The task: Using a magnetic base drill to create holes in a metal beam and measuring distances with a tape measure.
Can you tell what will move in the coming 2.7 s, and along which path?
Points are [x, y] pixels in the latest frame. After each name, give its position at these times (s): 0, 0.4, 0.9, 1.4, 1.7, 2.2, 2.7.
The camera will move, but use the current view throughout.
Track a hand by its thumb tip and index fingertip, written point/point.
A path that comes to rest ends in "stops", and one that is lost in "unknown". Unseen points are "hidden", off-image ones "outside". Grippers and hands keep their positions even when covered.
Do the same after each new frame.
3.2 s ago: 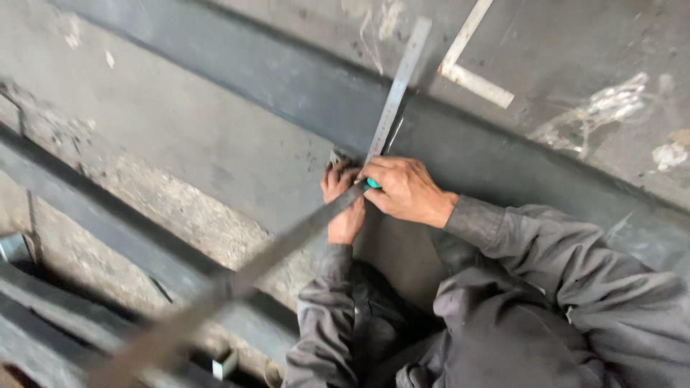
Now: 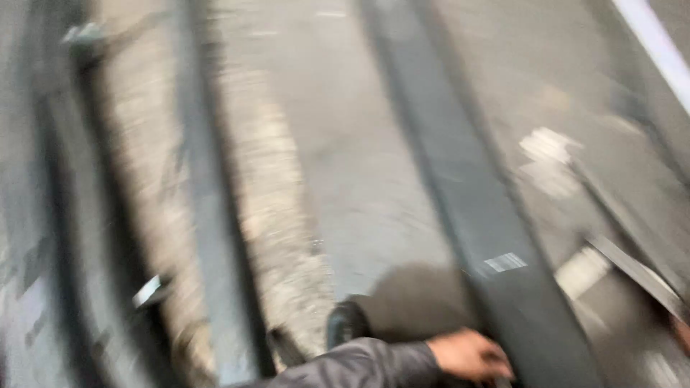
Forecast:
left hand: [501, 374]/[504, 367] outside outside outside [526, 387]/outside outside/[534, 387] [511, 254]/[507, 238]

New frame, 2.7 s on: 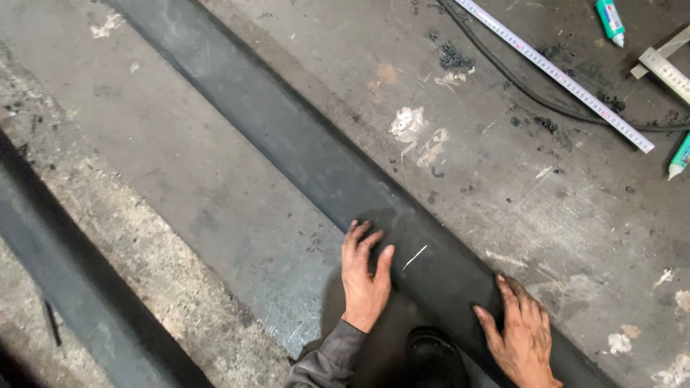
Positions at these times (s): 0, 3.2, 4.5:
left hand: [391, 249]/[381, 234] outside outside
right hand: [479, 310]/[503, 276] outside outside

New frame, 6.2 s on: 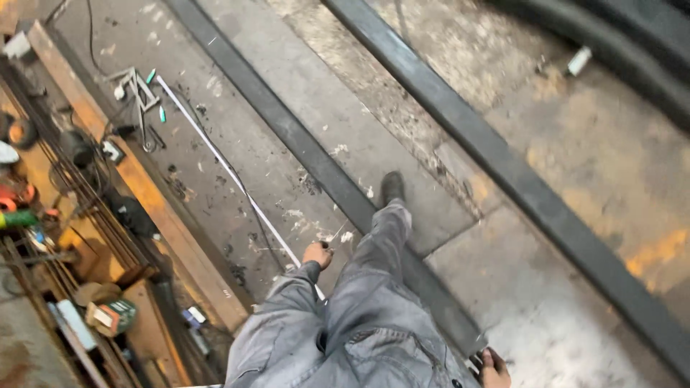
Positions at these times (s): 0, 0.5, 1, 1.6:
left hand: [335, 248]/[328, 244] [308, 136]/[303, 137] [286, 126]/[282, 136] [228, 64]/[231, 77]

